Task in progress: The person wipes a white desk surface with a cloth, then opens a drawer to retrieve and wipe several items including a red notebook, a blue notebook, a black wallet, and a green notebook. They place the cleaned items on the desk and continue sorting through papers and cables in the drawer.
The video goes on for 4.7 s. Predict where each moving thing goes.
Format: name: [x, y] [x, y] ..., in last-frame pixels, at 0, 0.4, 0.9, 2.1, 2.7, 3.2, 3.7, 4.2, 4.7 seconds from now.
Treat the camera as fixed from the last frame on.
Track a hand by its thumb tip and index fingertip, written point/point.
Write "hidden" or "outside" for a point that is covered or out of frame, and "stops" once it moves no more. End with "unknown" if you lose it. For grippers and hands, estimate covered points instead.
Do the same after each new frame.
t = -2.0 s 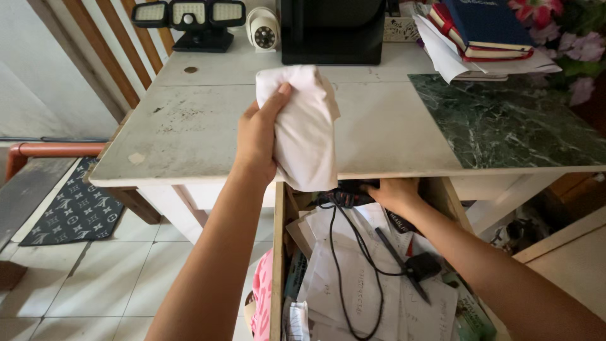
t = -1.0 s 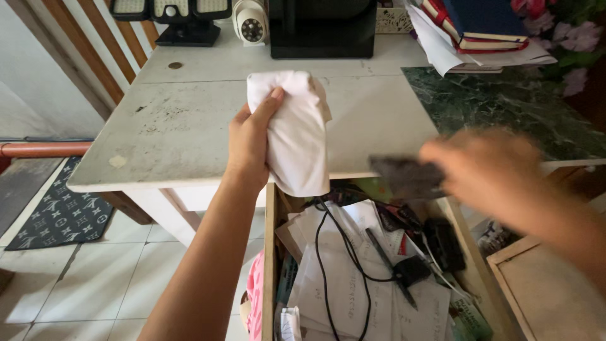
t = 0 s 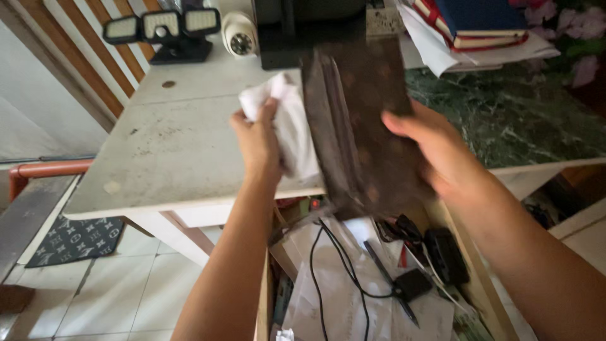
white cloth: [289, 123] [337, 119] [430, 110] [418, 119] [267, 88] [352, 116] [336, 122] [328, 125] [318, 116]
brown monogram wristlet pouch: [365, 128] [346, 105] [302, 105] [353, 91] [337, 55] outside outside outside outside
left hand: [272, 102]/[259, 105] [273, 100]/[303, 101] [292, 103]/[280, 89] [331, 96]/[327, 82] [306, 75]/[303, 69] [316, 86]/[322, 81] [311, 97]/[310, 87] [301, 100]/[299, 92] [286, 87]/[283, 75]
right hand: [387, 124]/[373, 101] [357, 101]/[354, 87] [429, 59]/[414, 53] [372, 71]/[346, 69] [374, 122]/[378, 113] [456, 61]/[453, 46] outside [454, 29]/outside [465, 44]/[467, 33]

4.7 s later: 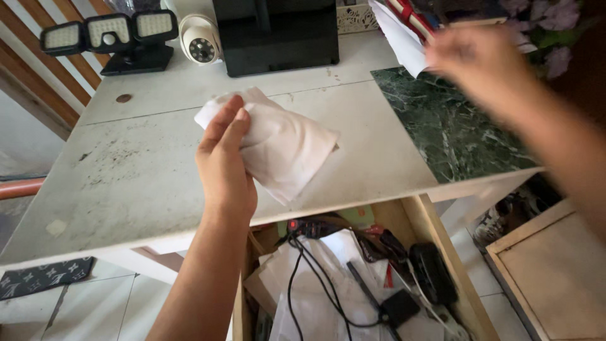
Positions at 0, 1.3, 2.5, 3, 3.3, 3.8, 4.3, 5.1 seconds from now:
white cloth: [279, 144] [260, 189] [307, 211] [228, 215] [261, 232] [276, 214] [228, 183] [204, 132]
light green book: [355, 217] [360, 208] [374, 251] [339, 192] [354, 190] [333, 142] [290, 187] [303, 182]
left hand: [240, 116]/[239, 100] [221, 161]/[218, 138] [308, 196]/[300, 167] [246, 171]/[297, 155] [278, 199]/[309, 177] [295, 196]/[301, 159] [212, 135]/[254, 116] [180, 127]/[213, 96]
right hand: [431, 62]/[432, 49] [380, 195]/[375, 204] [413, 255]/[396, 235] [384, 180]/[370, 169] [368, 156]/[364, 133] [347, 100]/[349, 95] [302, 175]/[306, 172] [310, 177]/[316, 161]

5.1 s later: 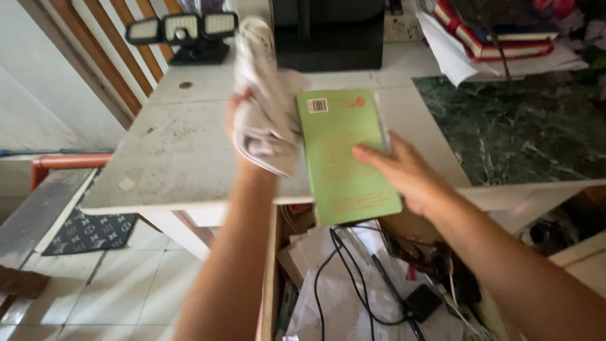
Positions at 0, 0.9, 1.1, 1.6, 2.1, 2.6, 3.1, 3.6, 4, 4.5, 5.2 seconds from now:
white cloth: [265, 104] [328, 153] [310, 129] [312, 137] [275, 115] [265, 120] [371, 52] [293, 107] [328, 139] [382, 130] [341, 141]
light green book: [347, 156] [368, 105] [363, 92] [359, 109] [329, 126] [375, 68] [388, 117] [380, 87] [364, 79] outside outside
left hand: [247, 97]/[275, 74] [341, 139]/[319, 115] [328, 139]/[304, 92] [320, 153]/[285, 84] [278, 103]/[287, 89] [233, 112]/[264, 99] [393, 71]/[378, 27] [273, 75]/[293, 83] [341, 124]/[333, 107] [390, 110]/[380, 104] [344, 124]/[336, 130]
right hand: [355, 151]/[359, 141] [377, 106]/[385, 88] [373, 116]/[379, 92] [388, 121]/[388, 89] [350, 139]/[344, 123] [394, 97]/[398, 71] [376, 132]/[388, 102] [393, 108]/[393, 89] [370, 104]/[372, 86] outside outside

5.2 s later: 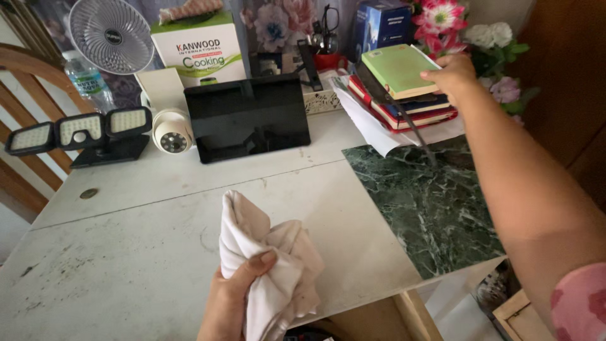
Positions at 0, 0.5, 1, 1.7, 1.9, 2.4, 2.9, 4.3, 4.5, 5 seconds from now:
white cloth: [268, 265] [261, 246] [338, 224] [351, 190] [340, 216] [337, 222] outside [348, 201] [272, 298] [320, 231]
light green book: [402, 70] [402, 67] hidden hidden hidden hidden [434, 91] stops
black headlamp: outside outside outside outside outside outside hidden [306, 339] [306, 333] [307, 321]
left hand: [266, 250]/[265, 245] [251, 227]/[254, 206] [298, 302]/[299, 254] outside outside outside outside/[330, 307] [294, 294]/[290, 264] [283, 279]/[300, 252] [279, 285]/[315, 259]
right hand: [422, 74]/[427, 69] [406, 73]/[427, 53] [336, 252]/[329, 200] [356, 219]/[365, 183] [357, 240]/[356, 202] [360, 244]/[356, 211] outside/[303, 316] [347, 251]/[350, 218] outside/[298, 257] [333, 272]/[339, 244]

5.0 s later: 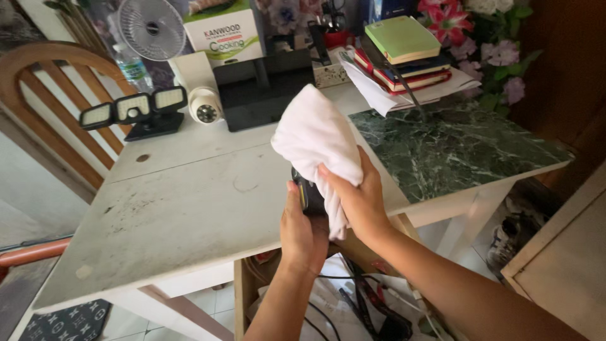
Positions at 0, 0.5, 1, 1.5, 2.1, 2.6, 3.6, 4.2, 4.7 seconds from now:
white cloth: [317, 142] [395, 118] [450, 101] [436, 110] [425, 119] [338, 169] [346, 172] [340, 160] [317, 185]
black headlamp: [308, 192] [325, 146] [353, 107] [372, 103] [373, 108] stops
left hand: [290, 183]/[317, 171] [319, 137]/[327, 140] [353, 124]/[348, 102] [370, 121]/[357, 91] [350, 129]/[343, 100] [274, 264]/[289, 252] [312, 273]/[330, 240] [290, 269]/[308, 254] [317, 201]/[300, 164]
right hand: [327, 169]/[332, 154] [401, 130]/[398, 123] [450, 115]/[452, 108] [438, 118]/[439, 113] [426, 133]/[438, 115] [343, 196]/[351, 156] [350, 196]/[363, 159] [348, 180]/[360, 147] [323, 204]/[321, 165]

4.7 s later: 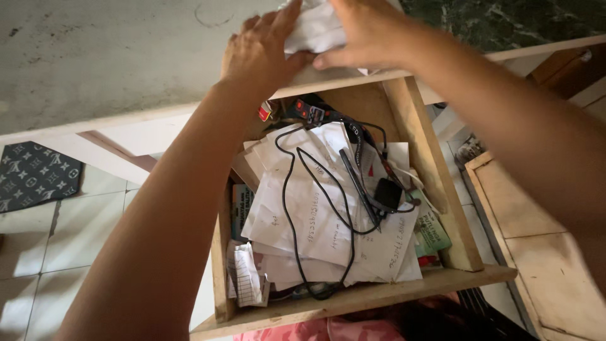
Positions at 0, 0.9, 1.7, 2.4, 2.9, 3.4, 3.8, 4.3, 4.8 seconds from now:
white cloth: [317, 28] [343, 23] [335, 33] stops
black charger with cable: [386, 194] hidden [388, 194] [389, 182] [372, 146] [372, 146] hidden hidden hidden
stack of white handwritten papers: [317, 208] [317, 208] [317, 208] [317, 208] [319, 178] [302, 167] [347, 148] [352, 135] [345, 134]
bundle of folded white papers: hidden hidden hidden hidden hidden hidden [273, 161] [320, 187] [325, 187]
left hand: [313, 58]/outside [310, 57]/[298, 12] [306, 32]/[313, 1] [305, 70]/[314, 7] [306, 72]/[314, 8] [302, 75]/[317, 20] [254, 100]/[282, 85] [260, 160]/[287, 144] [275, 168]/[312, 154]
right hand: [321, 62]/[324, 1] [360, 247]/[335, 206] [304, 172]/[301, 173] [335, 138]/[335, 94] [357, 124]/[353, 89] [329, 182]/[321, 168] [348, 139]/[348, 116] [354, 129]/[365, 113] [357, 120]/[377, 106]

